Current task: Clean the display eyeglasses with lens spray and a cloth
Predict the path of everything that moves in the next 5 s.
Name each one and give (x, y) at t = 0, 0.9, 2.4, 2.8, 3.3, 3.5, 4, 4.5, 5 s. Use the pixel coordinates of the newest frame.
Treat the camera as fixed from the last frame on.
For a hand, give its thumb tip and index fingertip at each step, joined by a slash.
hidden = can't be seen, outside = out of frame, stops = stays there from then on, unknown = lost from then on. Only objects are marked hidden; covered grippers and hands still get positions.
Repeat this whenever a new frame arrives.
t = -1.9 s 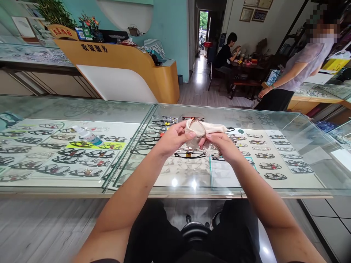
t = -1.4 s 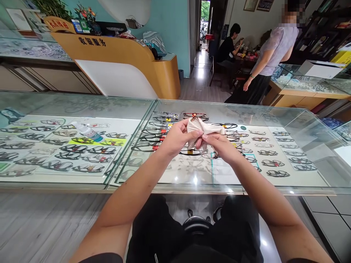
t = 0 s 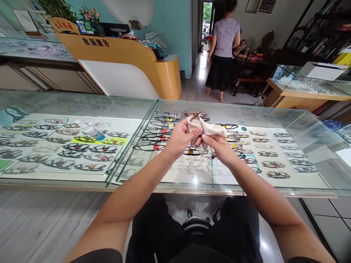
brown translucent-framed eyeglasses: (201, 133) (198, 136) (202, 132) (203, 129) (211, 141) (206, 141) (202, 126) (201, 122) (213, 117)
cream cleaning cloth: (203, 128) (205, 131) (204, 127) (203, 122) (191, 149) (189, 157) (197, 145) (200, 140) (213, 134)
left hand: (205, 129)/(201, 125) (199, 121)/(197, 127) (204, 129)/(201, 126) (191, 114)/(196, 122) (194, 133)/(198, 141) (196, 146)/(193, 152) (199, 142)/(199, 138) (203, 140)/(202, 136) (216, 136)/(210, 129)
right hand: (202, 135)/(197, 147) (199, 139)/(192, 147) (203, 134)/(196, 145) (206, 130)/(197, 140) (218, 144)/(217, 145) (216, 146)/(215, 149) (214, 123)/(204, 118) (202, 124)/(200, 125) (214, 119)/(208, 120)

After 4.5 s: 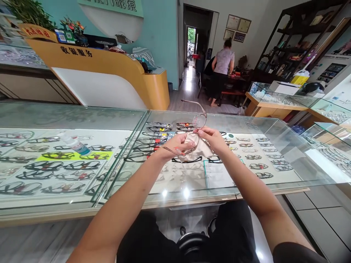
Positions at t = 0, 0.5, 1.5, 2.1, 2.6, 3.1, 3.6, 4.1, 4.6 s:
brown translucent-framed eyeglasses: (196, 130) (206, 126) (205, 128) (205, 127) (206, 127) (206, 128) (207, 127) (205, 127) (200, 125)
cream cleaning cloth: (196, 147) (207, 141) (204, 144) (206, 142) (206, 143) (205, 145) (207, 142) (203, 144) (199, 139)
left hand: (199, 146)/(197, 143) (210, 142)/(204, 136) (207, 132)/(204, 133) (212, 141)/(207, 131) (208, 132)/(206, 135) (212, 138)/(205, 135) (208, 134)/(206, 134) (210, 133)/(204, 135) (203, 128)/(198, 135)
right hand: (197, 132)/(194, 133) (208, 127)/(202, 128) (208, 129)/(204, 129) (210, 127)/(205, 129) (208, 128)/(206, 129) (206, 128)/(203, 130) (211, 127)/(207, 128) (207, 128)/(203, 129) (208, 126)/(206, 128)

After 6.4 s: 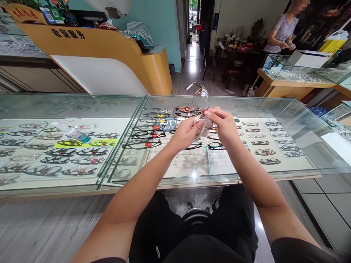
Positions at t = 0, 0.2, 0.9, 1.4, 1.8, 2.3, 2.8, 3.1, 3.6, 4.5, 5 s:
left hand: (207, 120)/(203, 128) (206, 118)/(203, 129) (208, 119)/(204, 123) (213, 128)/(209, 119) (203, 115)/(205, 118) (211, 128)/(207, 119) (200, 114)/(202, 120) (210, 127)/(208, 120) (202, 116)/(202, 124) (204, 118)/(206, 124) (207, 120)/(205, 120)
right hand: (204, 113)/(204, 114) (205, 114)/(205, 117) (203, 113)/(201, 117) (206, 110)/(203, 113) (203, 112)/(201, 115) (209, 108)/(204, 112) (204, 113)/(202, 116) (209, 108)/(205, 112) (206, 110)/(203, 115) (207, 110)/(205, 116) (205, 113)/(202, 117)

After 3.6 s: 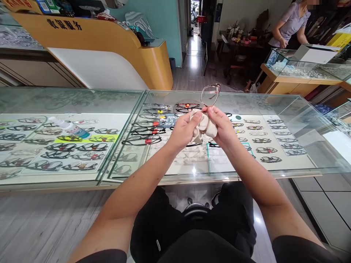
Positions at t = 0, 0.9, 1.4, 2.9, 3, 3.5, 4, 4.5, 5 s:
brown translucent-framed eyeglasses: (206, 107) (207, 108) (204, 109) (202, 109) (201, 109) (214, 107) (206, 114) (202, 120) (199, 123)
cream cleaning cloth: (204, 124) (204, 124) (200, 125) (195, 124) (194, 125) (189, 115) (194, 111) (195, 115) (191, 121)
left hand: (204, 112)/(203, 121) (205, 115)/(207, 121) (208, 117)/(206, 117) (206, 118)/(199, 121) (204, 113)/(195, 122) (186, 100)/(190, 107) (191, 106)/(192, 110) (199, 111)/(194, 116) (201, 121)/(196, 117)
right hand: (208, 106)/(204, 112) (209, 106)/(206, 112) (206, 109)/(203, 114) (205, 113)/(197, 110) (205, 113)/(197, 111) (225, 100)/(220, 97) (204, 114)/(205, 116) (199, 119)/(201, 122) (199, 121)/(199, 126)

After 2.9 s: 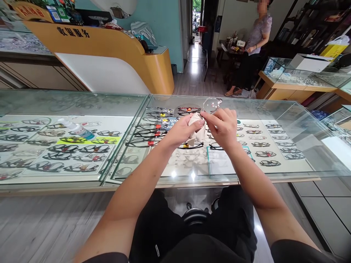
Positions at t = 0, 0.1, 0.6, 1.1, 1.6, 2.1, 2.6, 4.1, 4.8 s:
brown translucent-framed eyeglasses: (204, 113) (203, 113) (215, 112) (208, 117) (203, 123) (201, 126) (198, 125) (194, 126) (206, 115)
cream cleaning cloth: (197, 127) (196, 128) (191, 118) (196, 114) (198, 118) (194, 124) (192, 123) (187, 121) (117, 116)
left hand: (208, 121)/(200, 124) (206, 117)/(197, 125) (189, 104)/(192, 111) (194, 110)/(194, 114) (202, 115)/(196, 119) (203, 123)/(198, 121) (197, 108)/(195, 121) (191, 106)/(187, 116) (106, 106)/(107, 107)
right hand: (206, 117)/(199, 114) (206, 117)/(199, 115) (226, 105)/(221, 102) (206, 118)/(207, 119) (201, 122)/(203, 125) (201, 124)/(201, 129) (199, 122)/(197, 129) (197, 122)/(195, 128) (210, 112)/(209, 117)

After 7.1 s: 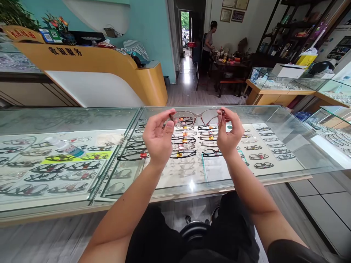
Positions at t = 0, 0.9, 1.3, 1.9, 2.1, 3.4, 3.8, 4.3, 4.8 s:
brown translucent-framed eyeglasses: (197, 117) (188, 45) (191, 58) (190, 59) (189, 59) (185, 54) (190, 51) (188, 56) (186, 60)
left hand: (173, 122)/(172, 115) (175, 65)/(139, 29) (185, 76)/(156, 51) (183, 77)/(155, 52) (182, 74)/(152, 51) (178, 70)/(145, 36) (181, 70)/(152, 42) (181, 71)/(152, 49) (182, 74)/(148, 47)
right hand: (222, 118)/(218, 109) (211, 76)/(230, 28) (211, 76)/(221, 42) (206, 79)/(216, 52) (207, 78)/(216, 53) (205, 79)/(216, 44) (210, 73)/(226, 37) (209, 74)/(218, 45) (204, 77)/(210, 56)

